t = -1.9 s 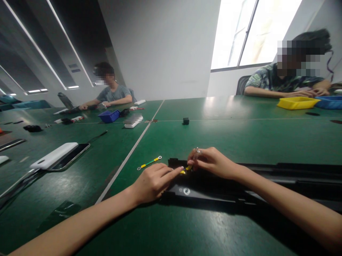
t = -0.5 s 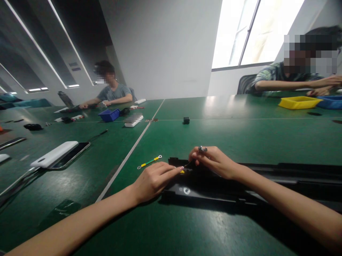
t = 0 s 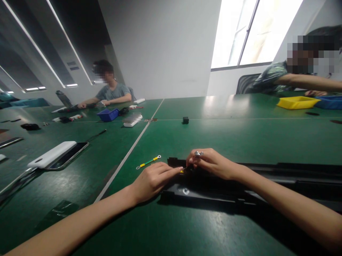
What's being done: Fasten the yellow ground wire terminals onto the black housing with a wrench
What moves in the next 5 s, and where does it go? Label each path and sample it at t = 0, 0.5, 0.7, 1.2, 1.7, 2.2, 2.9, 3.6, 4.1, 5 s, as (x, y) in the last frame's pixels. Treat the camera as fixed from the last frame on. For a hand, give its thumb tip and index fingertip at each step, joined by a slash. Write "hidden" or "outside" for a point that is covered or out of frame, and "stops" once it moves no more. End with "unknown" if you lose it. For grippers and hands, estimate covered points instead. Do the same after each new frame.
small silver wrench: (193, 161) (193, 162) (193, 161) (193, 161) (194, 160) (195, 161) (194, 161) (196, 162) (198, 156) (195, 162)
right hand: (191, 159)/(190, 167) (191, 160)/(191, 168) (190, 160)/(190, 167) (190, 161)/(190, 166) (190, 161)/(189, 165) (190, 160)/(193, 167) (189, 162)/(193, 169) (189, 163)/(192, 168) (191, 152)/(195, 162) (191, 160)/(193, 169)

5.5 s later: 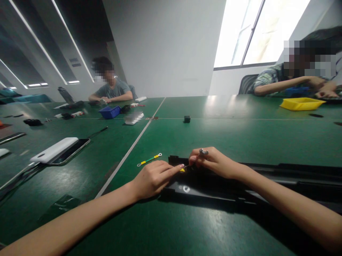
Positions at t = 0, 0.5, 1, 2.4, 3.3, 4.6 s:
right hand: (191, 158)/(193, 167) (190, 158)/(192, 166) (190, 157)/(193, 165) (189, 159)/(193, 166) (194, 168)/(189, 165) (191, 160)/(189, 164)

